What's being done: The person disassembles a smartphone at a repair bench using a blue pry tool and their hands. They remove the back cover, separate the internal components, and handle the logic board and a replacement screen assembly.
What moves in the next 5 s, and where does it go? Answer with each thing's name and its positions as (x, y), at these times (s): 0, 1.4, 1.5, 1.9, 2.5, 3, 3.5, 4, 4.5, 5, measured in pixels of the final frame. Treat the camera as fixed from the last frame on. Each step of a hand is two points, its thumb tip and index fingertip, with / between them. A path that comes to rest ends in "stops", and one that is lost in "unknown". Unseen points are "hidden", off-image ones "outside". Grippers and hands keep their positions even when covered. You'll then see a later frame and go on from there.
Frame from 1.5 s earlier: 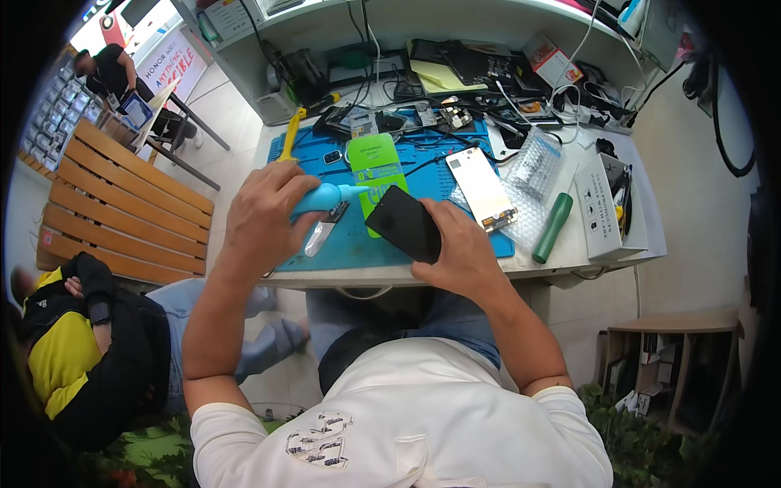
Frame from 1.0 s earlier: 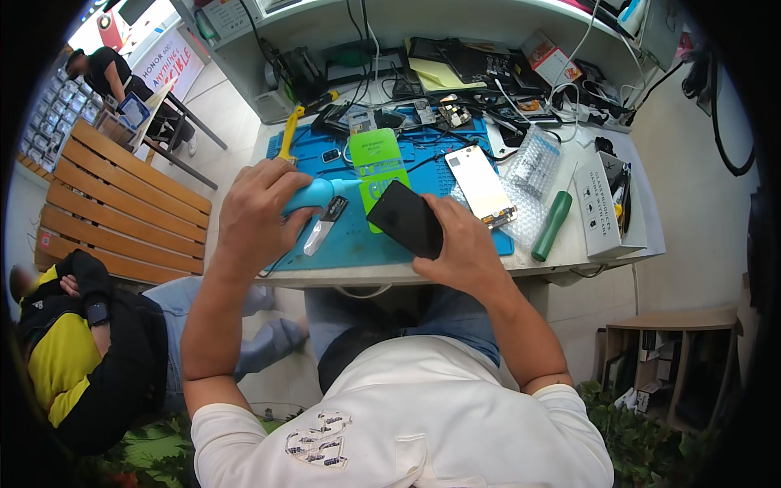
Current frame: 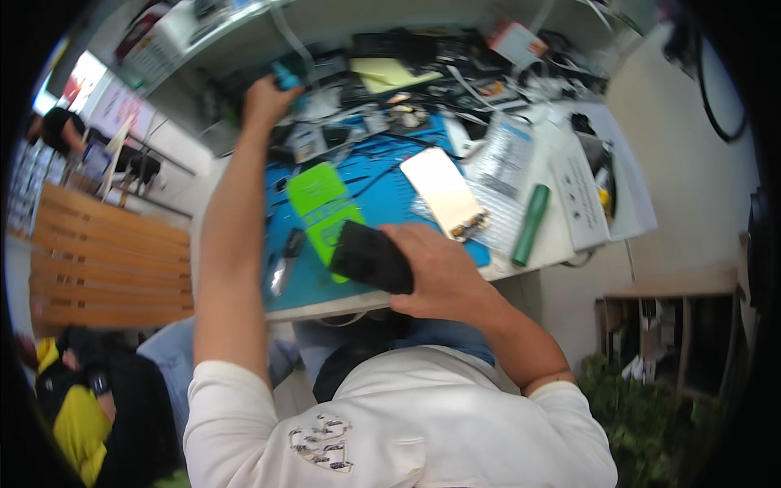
black smartphone under repair: (372, 259) (378, 263) (366, 254) (354, 252) (353, 218) (323, 227) (331, 232) (334, 229) (372, 210) (370, 198)
green plastic pry card: (325, 213) (331, 248) (304, 246) (297, 241) (281, 233) (269, 226) hidden hidden hidden (249, 229)
white cardboard box of tools: (591, 183) (591, 183) (591, 183) (570, 159) (565, 151) stops
left hand: (301, 89)/(283, 85) (332, 282)/(343, 224) (324, 282)/(331, 223) (317, 283)/(315, 229) (324, 259)/(310, 201) (301, 267)/(280, 211) (309, 271)/(290, 218) (311, 269)/(290, 218) (346, 254)/(326, 196) (355, 239)/(335, 181)
right hand: (397, 294)/(387, 231) (404, 288)/(419, 213) (520, 270)/(626, 228) (545, 196)/(612, 190) (379, 313)/(389, 258) (628, 221)/(623, 193) (617, 183)/(599, 159) (633, 204)/(630, 169) (413, 278)/(401, 238) (373, 171)/(354, 179)

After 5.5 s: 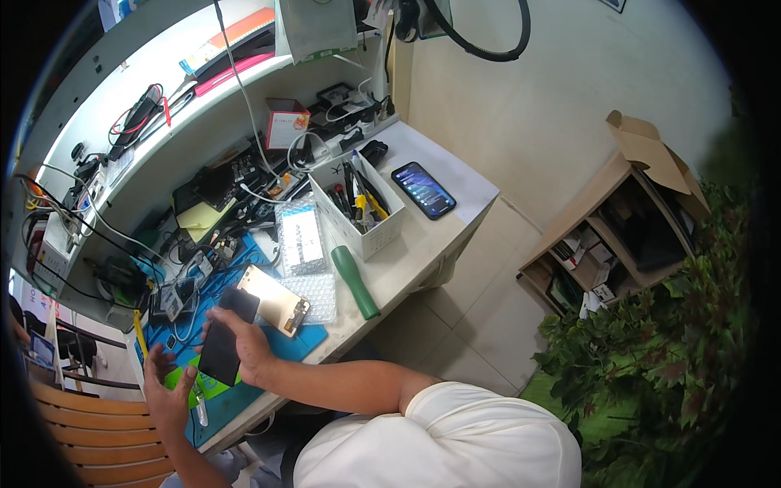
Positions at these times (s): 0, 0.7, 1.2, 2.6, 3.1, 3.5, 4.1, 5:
left hand: (192, 370)/(159, 346) (183, 378)/(187, 370) (195, 368)/(185, 360) (194, 368)/(195, 363) (201, 368)/(195, 359) (198, 369)/(190, 361) (193, 365)/(192, 364) (204, 359)/(202, 352)
right hand: (217, 309)/(208, 316) (226, 307)/(216, 311) (220, 315)/(211, 321) (217, 319)/(209, 325) (214, 321)/(207, 329) (212, 323)/(204, 330) (233, 304)/(217, 305) (237, 302)/(217, 306)

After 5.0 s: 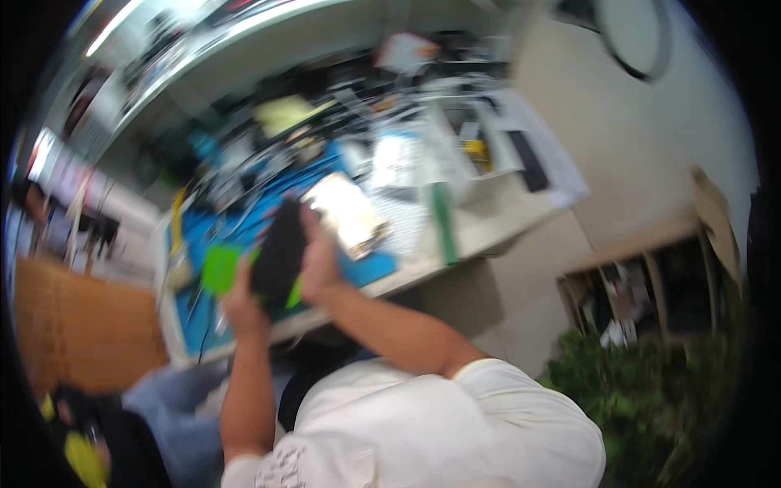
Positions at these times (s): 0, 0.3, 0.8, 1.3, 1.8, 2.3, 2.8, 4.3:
black smartphone under repair: (281, 254) (287, 254) (282, 263) (284, 265) (285, 267) (288, 267) (298, 265) (303, 280)
green plastic pry card: (238, 273) (244, 278) (244, 277) (251, 267) (249, 267) (237, 262) (249, 274) (270, 306)
left hand: (245, 260)/(243, 251) (248, 265)/(243, 259) (253, 264)/(247, 255) (254, 263)/(259, 265) (254, 262)/(258, 256) (233, 255)/(238, 252) (198, 276)/(207, 270) (273, 273)/(277, 280)
right hand: (306, 207)/(281, 205) (317, 201)/(292, 193) (294, 213)/(280, 205) (302, 205)/(279, 204) (297, 209)/(277, 210) (305, 208)/(284, 208) (309, 200)/(284, 209) (316, 209)/(278, 229)

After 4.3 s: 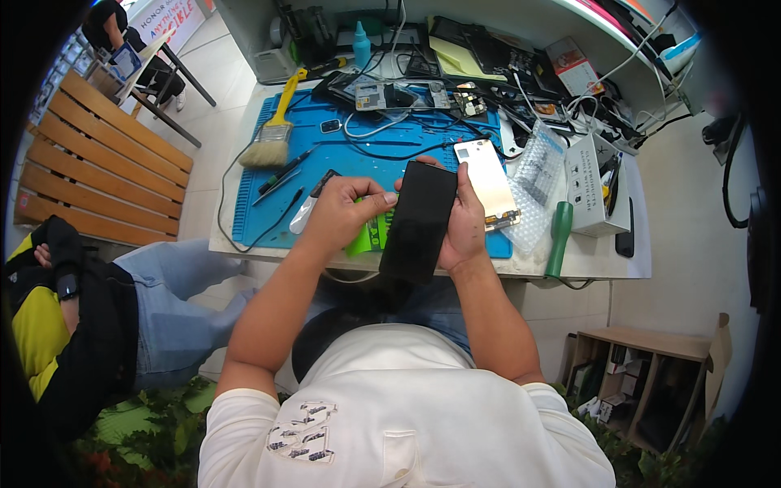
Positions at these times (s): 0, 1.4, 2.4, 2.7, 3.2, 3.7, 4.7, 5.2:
black smartphone under repair: (419, 222) (422, 224) (422, 218) (417, 213) (408, 209) (387, 140) (414, 212) (416, 216)
green plastic pry card: (370, 231) (374, 210) (385, 213) (380, 182) (364, 185) (334, 152) (366, 197) (364, 200)
left hand: (394, 199)/(389, 209) (401, 181)/(392, 191) (403, 174)/(399, 185) (398, 201)/(391, 162) (358, 218)/(397, 194) (365, 146)/(361, 139) (357, 177)/(369, 172) (379, 181)/(380, 186)
right hand: (468, 164)/(422, 161) (461, 164)/(415, 163) (468, 168)/(429, 157) (469, 164)/(430, 146) (456, 163)/(421, 153) (450, 168)/(403, 165) (469, 161)/(424, 142) (476, 166)/(424, 149)

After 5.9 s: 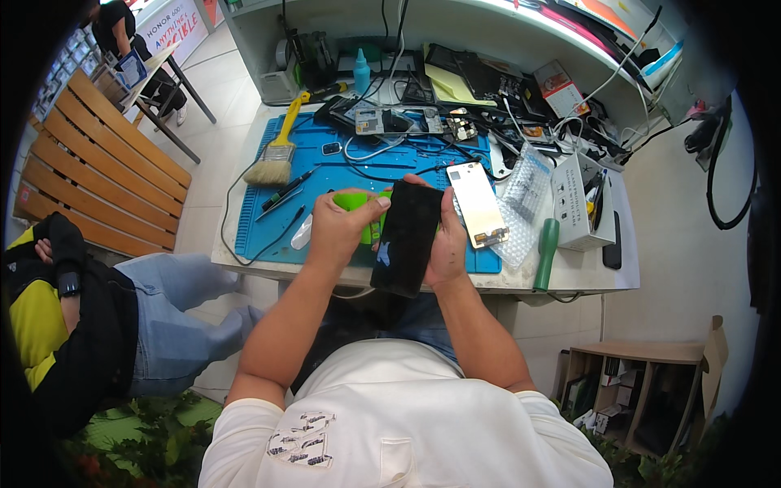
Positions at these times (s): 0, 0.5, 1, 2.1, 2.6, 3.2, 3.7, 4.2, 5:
black smartphone under repair: (406, 238) (406, 238) (410, 236) (416, 230) (415, 226) (415, 225) (420, 205) (415, 181) (426, 197)
green plastic pry card: (365, 212) (364, 209) (370, 206) (371, 179) (376, 192) (369, 194) (353, 193) hidden hidden
left hand: (384, 201)/(382, 203) (385, 200)/(382, 199) (389, 195)/(388, 195) (348, 186)/(357, 159) (372, 266)/(389, 225) (378, 245)/(382, 220) (391, 189)/(388, 182) (388, 166)/(384, 162) (339, 120)/(348, 115)
right hand: (456, 188)/(407, 178) (453, 186)/(403, 179) (459, 188)/(415, 176) (462, 189)/(425, 173) (454, 190)/(415, 177) (451, 189)/(418, 178) (447, 189)/(409, 180) (444, 182)/(402, 175) (461, 175)/(420, 186)

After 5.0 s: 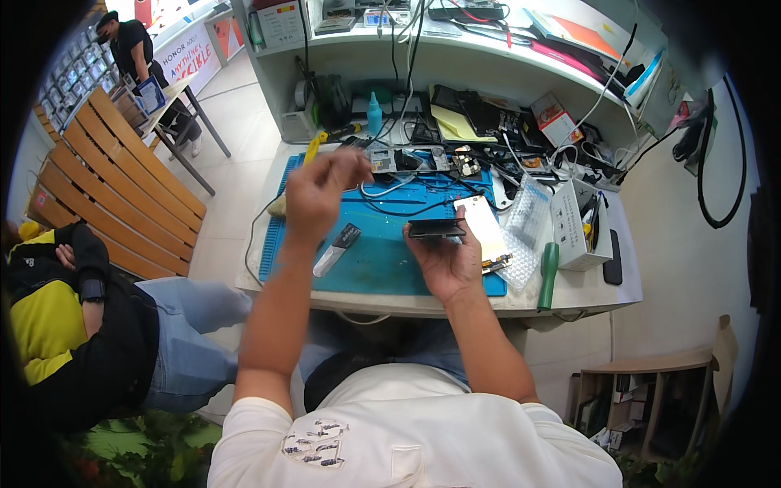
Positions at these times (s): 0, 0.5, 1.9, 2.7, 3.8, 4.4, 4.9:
light blue squeeze bottle: (375, 116) (368, 119) (354, 246) (358, 216) (350, 203) (346, 265) (346, 304)
black smartphone under repair: (436, 229) (450, 251) (413, 257) (419, 230) (428, 246) (431, 239) (441, 236)
green plastic pry card: hidden (385, 227) (378, 251) (384, 249) (366, 273) (380, 241) (390, 242)
left hand: (359, 160)/(366, 156) (380, 111)/(360, 97) (394, 262)/(393, 234) (391, 215)/(390, 198) (386, 213)/(376, 189) (362, 264)/(350, 248) (357, 326)/(346, 288)
right hand: (466, 208)/(430, 219) (482, 217)/(442, 223) (453, 220)/(406, 235) (456, 229)/(394, 246) (419, 241)/(437, 228) (441, 221)/(456, 215) (452, 214)/(469, 204)

